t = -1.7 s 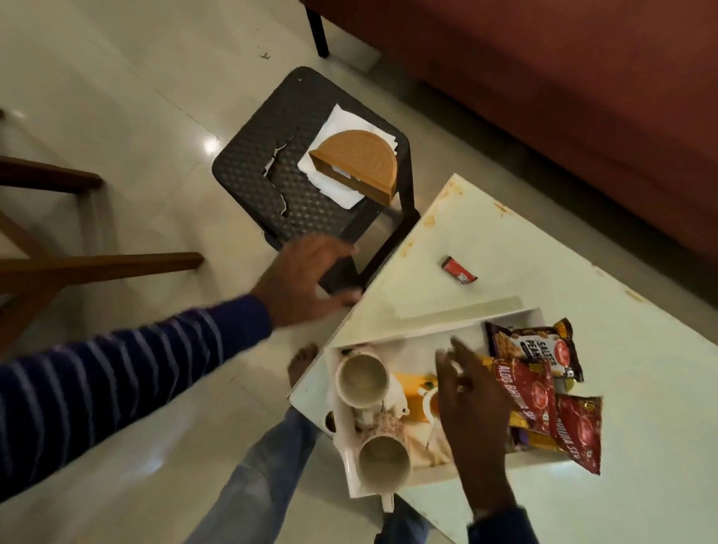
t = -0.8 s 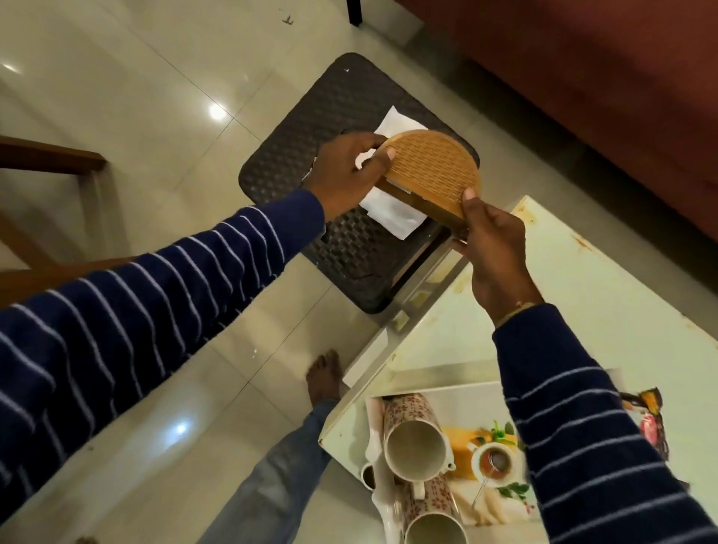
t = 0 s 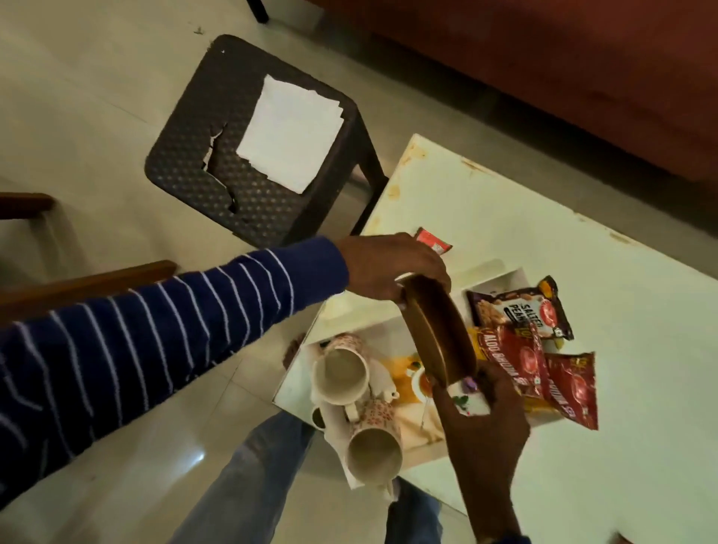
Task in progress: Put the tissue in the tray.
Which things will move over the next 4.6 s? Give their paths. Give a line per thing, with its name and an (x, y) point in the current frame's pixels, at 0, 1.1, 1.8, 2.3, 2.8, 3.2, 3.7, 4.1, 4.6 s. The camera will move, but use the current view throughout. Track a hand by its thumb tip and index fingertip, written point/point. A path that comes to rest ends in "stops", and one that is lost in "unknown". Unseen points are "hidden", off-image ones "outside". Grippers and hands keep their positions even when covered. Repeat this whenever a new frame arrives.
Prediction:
brown napkin holder: (438, 330) (432, 377) stops
stack of white tissues: (291, 132) (291, 132) (291, 132) (297, 130) (309, 150) (362, 176) (438, 249) (457, 297) (456, 340)
left hand: (409, 306)/(445, 289) (393, 358)/(441, 328) (253, 140)/(235, 127) (273, 145)/(256, 122) (280, 161)/(287, 147) (338, 189)/(360, 194) (407, 241)/(419, 223) (446, 263)/(455, 249) (441, 311)/(441, 296)
right hand: (434, 383)/(470, 368) (428, 428)/(474, 406) (337, 172)/(348, 164) (309, 150)/(344, 132) (331, 169)/(334, 157) (388, 201)/(377, 186) (472, 269)/(461, 245) (507, 305)/(499, 297) (489, 352)/(484, 352)

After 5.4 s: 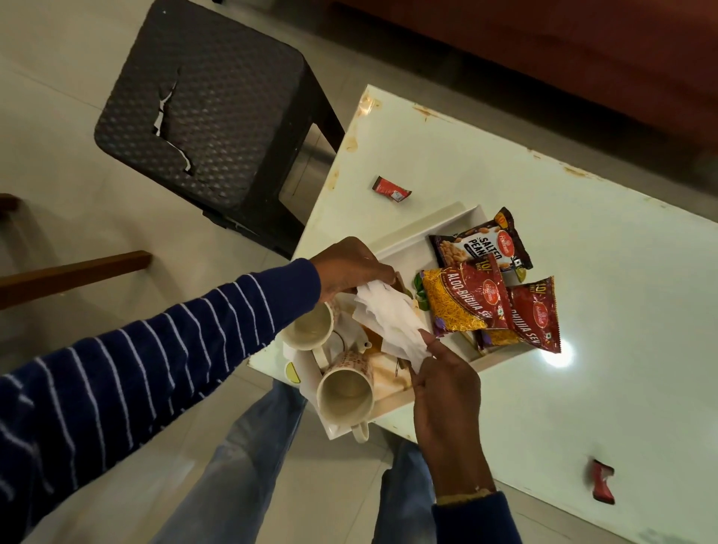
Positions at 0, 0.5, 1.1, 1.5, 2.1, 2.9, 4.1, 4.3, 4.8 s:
brown napkin holder: (375, 328) (375, 328) (375, 328) (375, 328) (375, 328) (375, 328) (401, 311) (409, 313) (501, 311)
stack of white tissues: (395, 320) (405, 311) (405, 321) (417, 325) (414, 305) (417, 312) (417, 313) (424, 314) (533, 324)
white serving tray: (398, 320) (398, 320) (398, 320) (398, 320) (398, 320) (398, 320) (402, 319) (409, 323) (503, 326)
left hand: (396, 278)/(383, 281) (427, 258)/(392, 275) (388, 302)/(405, 292) (404, 290)/(413, 287) (393, 298)/(420, 266) (278, 262)/(279, 254) (295, 370)/(301, 375) (295, 358)/(301, 366) (372, 300)/(371, 312)
right hand: (415, 363)/(419, 329) (419, 356)/(426, 350) (420, 356)/(427, 350) (405, 349)/(439, 337) (408, 339)/(423, 321) (531, 354)/(572, 346) (529, 258)/(510, 267) (543, 274)/(522, 280) (676, 354)/(655, 345)

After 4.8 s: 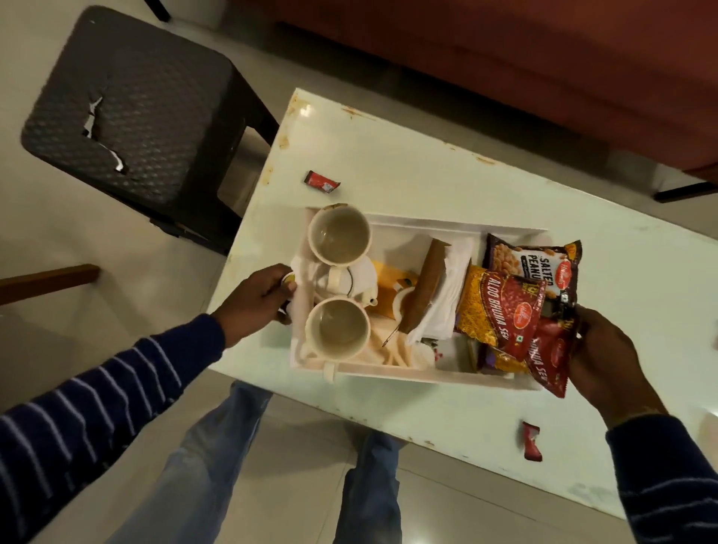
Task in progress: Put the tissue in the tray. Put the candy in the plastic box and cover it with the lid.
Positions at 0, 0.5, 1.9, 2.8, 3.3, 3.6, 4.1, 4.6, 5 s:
brown napkin holder: (426, 287) (514, 306) (554, 320) (541, 312) (546, 315) stops
stack of white tissues: (447, 292) (521, 311) (559, 323) (563, 322) (571, 324) stops
white serving tray: (424, 298) (495, 314) (537, 329) stops
left hand: (299, 280)/(300, 292) (383, 271)/(380, 284) (429, 277)/(440, 285) (430, 280)/(428, 275) (434, 275)/(418, 261) (506, 339)/(493, 310) outside outside outside
right hand: (570, 310)/(554, 304) (627, 349)/(612, 340) (672, 362)/(655, 360) (686, 353)/(654, 346) (711, 372)/(694, 357) outside outside outside outside

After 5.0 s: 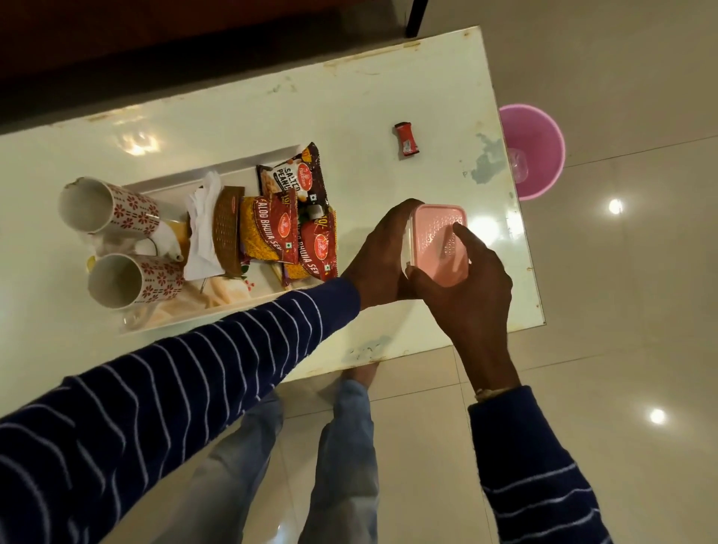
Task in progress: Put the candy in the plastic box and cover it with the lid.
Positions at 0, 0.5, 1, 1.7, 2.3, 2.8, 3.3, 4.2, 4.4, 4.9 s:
clear plastic box: (429, 247) (344, 270) (276, 327) (220, 341) (180, 360) (96, 379) outside outside outside (62, 233)
pink lid: (440, 243) (453, 241) (432, 263) stops
red wrapped candy: (282, 344) (282, 344) (282, 344) (280, 342) (168, 361) (85, 368) outside outside outside (36, 225)
red wrapped candy: outside outside outside outside outside outside outside outside outside (4, 255)
left hand: (435, 282)/(417, 209) (353, 314)/(315, 223) (280, 364)/(247, 285) (221, 376)/(181, 308) (169, 399)/(126, 333) (85, 415)/(6, 365) outside outside outside (45, 283)/outside
right hand: (411, 266)/(457, 228) (476, 250)/(453, 241) (447, 271)/(445, 270) (259, 354)/(267, 325) (124, 380)/(129, 347) outside outside outside outside (171, 73)/(182, 64)

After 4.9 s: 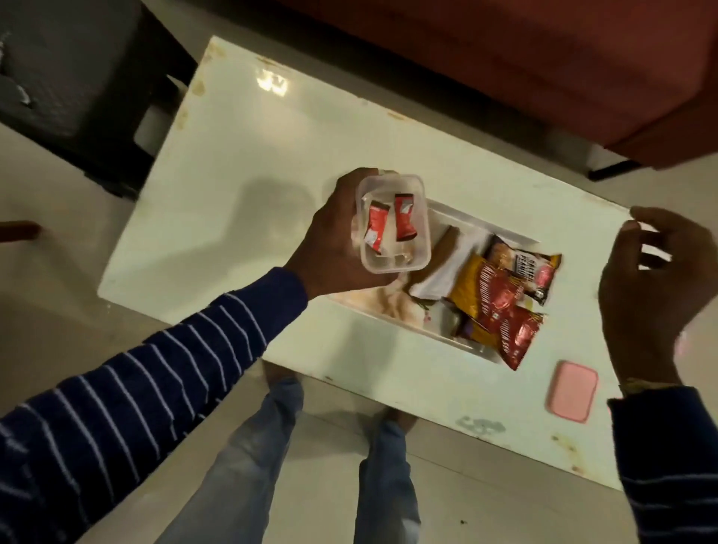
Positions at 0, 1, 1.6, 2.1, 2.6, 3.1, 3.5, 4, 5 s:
clear plastic box: (393, 222) (622, 309) (615, 331) (603, 338) (601, 343) (602, 366) (621, 378) (623, 381) (569, 349)
pink lid: (573, 391) (573, 391) (573, 391) (573, 388) (656, 389) (602, 378) (617, 377) (618, 378) (567, 343)
red wrapped candy: (405, 216) (666, 318) hidden hidden hidden hidden hidden hidden hidden
red wrapped candy: (376, 225) (599, 308) (598, 328) hidden hidden hidden hidden hidden hidden
red wrapped candy: hidden (611, 300) (635, 331) (588, 332) (588, 337) hidden hidden hidden hidden
left hand: (408, 272)/(381, 179) (622, 351)/(607, 273) (615, 372)/(607, 297) (605, 378)/(589, 305) (603, 382)/(589, 308) (607, 408)/(599, 330) (621, 401)/(619, 339) (641, 336)/(635, 355) (559, 344)/(554, 332)
right hand: (647, 225)/(639, 213) (614, 323)/(609, 308) (661, 345)/(661, 337) (556, 394)/(595, 384) (691, 402)/(683, 379) (641, 389)/(626, 372) (661, 392)/(657, 373) (674, 398)/(639, 372) (599, 356)/(577, 355)

